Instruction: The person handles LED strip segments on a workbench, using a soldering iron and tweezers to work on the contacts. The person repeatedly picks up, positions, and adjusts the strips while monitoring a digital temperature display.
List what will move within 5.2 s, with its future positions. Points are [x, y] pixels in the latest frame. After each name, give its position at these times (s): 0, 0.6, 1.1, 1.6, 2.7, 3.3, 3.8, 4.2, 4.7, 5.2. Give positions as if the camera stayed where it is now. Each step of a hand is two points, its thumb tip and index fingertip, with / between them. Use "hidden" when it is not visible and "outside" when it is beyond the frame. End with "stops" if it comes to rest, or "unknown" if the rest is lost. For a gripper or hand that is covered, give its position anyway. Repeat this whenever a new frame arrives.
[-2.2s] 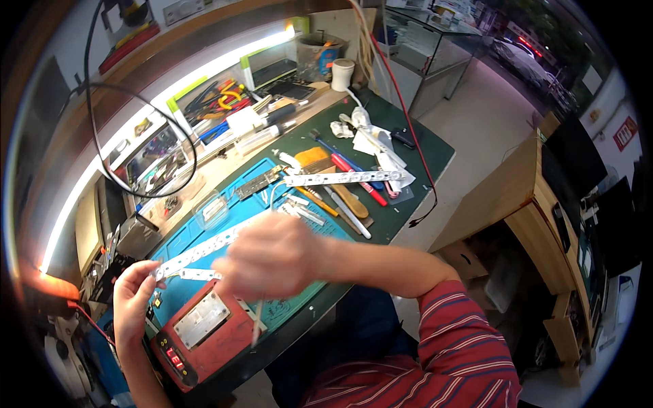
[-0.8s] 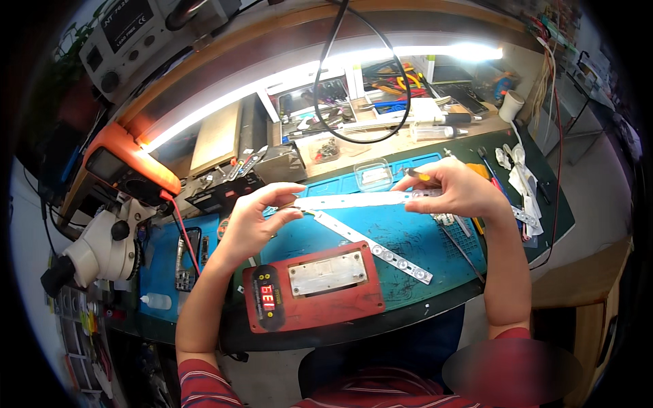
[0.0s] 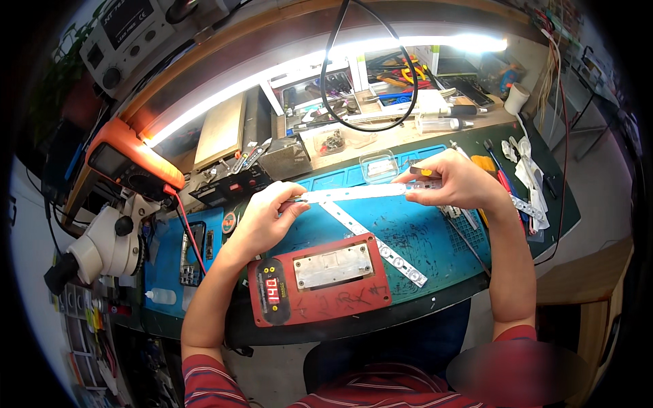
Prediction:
white LED strip with round lenses: [367, 191] [381, 171] [375, 174] [373, 166] [370, 222] [402, 250] [402, 253] [401, 257] [397, 259] [395, 257]
white LED strip with yellow wire lead: [373, 242] [373, 242] [374, 244] [371, 238] [359, 194] stops
metal tweezers with yellow band: [424, 171] [438, 155] [432, 157] [436, 152] [442, 225] [485, 244] [485, 242] [512, 187] [425, 211] [422, 229]
left hand: [304, 205]/[304, 194] [290, 230]/[290, 178] [307, 221]/[311, 208] [307, 203]/[304, 197] [316, 230]/[322, 209] [328, 245]/[340, 229] [327, 241]/[339, 230] [326, 244]/[339, 233] stops
right hand: [413, 200]/[405, 184] [421, 183]/[413, 170] [415, 189]/[409, 171] [414, 183]/[407, 166] [425, 244]/[410, 218] [455, 254]/[438, 243] [457, 252]/[442, 244] [516, 133]/[464, 166] [410, 237]/[395, 221] [399, 243]/[390, 236]

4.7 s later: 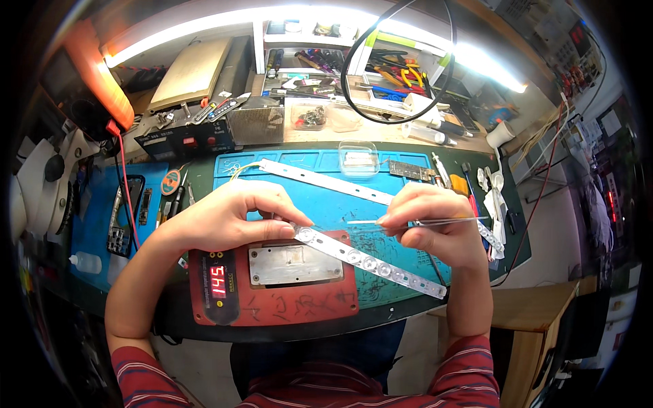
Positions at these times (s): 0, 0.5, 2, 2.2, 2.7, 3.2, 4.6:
metal tweezers with yellow band: [418, 221] [407, 238] [401, 250] [400, 249] [399, 249] [398, 249] hidden
left hand: [288, 237]/[304, 225] [291, 238]/[307, 225] [294, 231]/[309, 222] [298, 235]/[312, 224] [296, 238]/[310, 225] [296, 237]/[310, 225] [297, 223]/[307, 219]
right hand: [397, 246]/[382, 224] [377, 248]/[370, 239] [374, 256]/[370, 248] stops

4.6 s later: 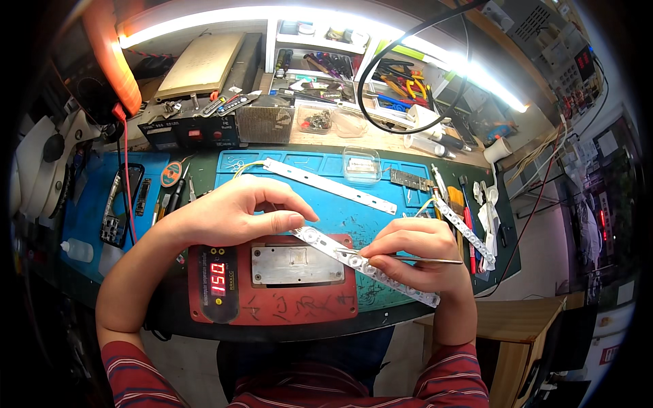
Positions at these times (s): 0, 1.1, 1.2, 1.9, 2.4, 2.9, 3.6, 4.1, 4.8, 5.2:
white LED strip with round lenses: [362, 264] [362, 266] [363, 260] [327, 182] [293, 181] [294, 189] [295, 185] [297, 186] [303, 187] [296, 187]
metal tweezers with yellow band: hidden [417, 242] [443, 223] [396, 193] [374, 205] [377, 212] [378, 203] [381, 203] [386, 208] [384, 209]
left hand: [301, 225]/[309, 221] [294, 230]/[306, 217] [293, 215]/[304, 204] [266, 154]/[274, 145] [231, 179]/[240, 168] [230, 179]/[240, 170] [235, 187]/[239, 167] [232, 189]/[236, 167] [226, 191]/[231, 172] [226, 189]/[230, 169]

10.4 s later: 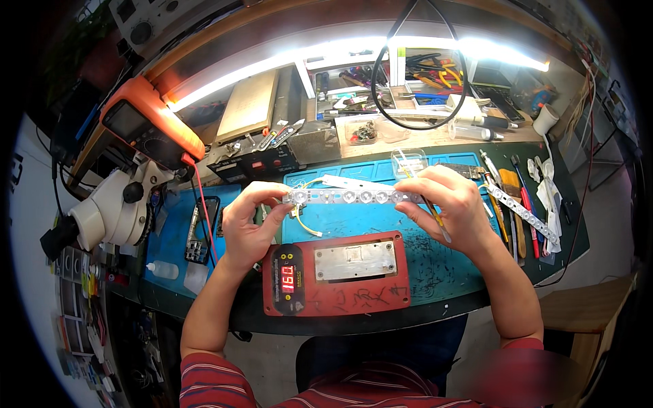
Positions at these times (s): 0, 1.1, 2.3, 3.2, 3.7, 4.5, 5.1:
white LED strip with round lenses: [352, 197] [351, 198] [354, 192] [354, 196] [370, 137] [376, 179] [362, 185]
metal tweezers with yellow band: [430, 206] [429, 207] [430, 206] [430, 209] [468, 220] [478, 164] [475, 169]
left hand: [289, 207]/[285, 193] [287, 208]/[286, 185] [287, 201]/[288, 183] [284, 201]/[285, 186] [373, 234]/[380, 207] [325, 187]/[346, 191] [290, 208]/[301, 184]
right hand: [403, 206]/[404, 189] [402, 208]/[402, 190] [406, 205]/[405, 189] [407, 204]/[403, 191] [423, 211]/[427, 198] [459, 150]/[448, 136] [452, 160]/[449, 146]

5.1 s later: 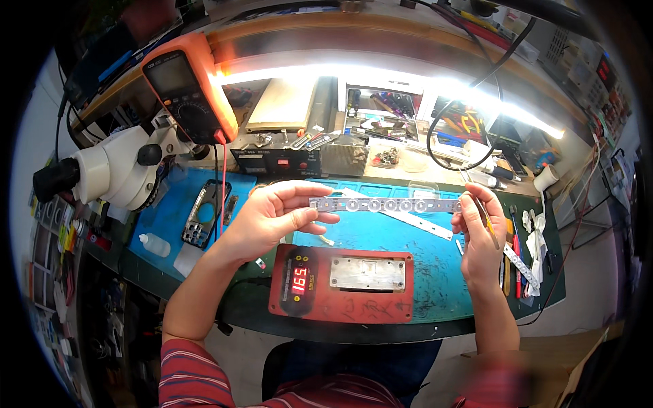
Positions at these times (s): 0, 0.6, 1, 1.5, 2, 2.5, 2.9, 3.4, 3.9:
white LED strip with round lenses: [386, 205] [369, 204] [367, 211] [366, 214] stops
metal tweezers with yellow band: [483, 211] [452, 228] [441, 233] [437, 232] [431, 234] [437, 235] stops
left hand: [317, 211]/[329, 191] [293, 183]/[304, 170] [294, 185]/[307, 176] [298, 189]/[311, 181] [293, 185]/[304, 178] [302, 196]/[302, 195] [299, 188]/[303, 197] [312, 210]/[316, 188] [306, 206]/[312, 186]
right hand: [465, 199]/[465, 187] [427, 227]/[436, 212] [419, 234]/[424, 218] [417, 235]/[422, 219] [414, 238]/[416, 221] [418, 231]/[421, 217] [421, 229]/[424, 214] [421, 229]/[424, 217] [423, 234]/[422, 221]

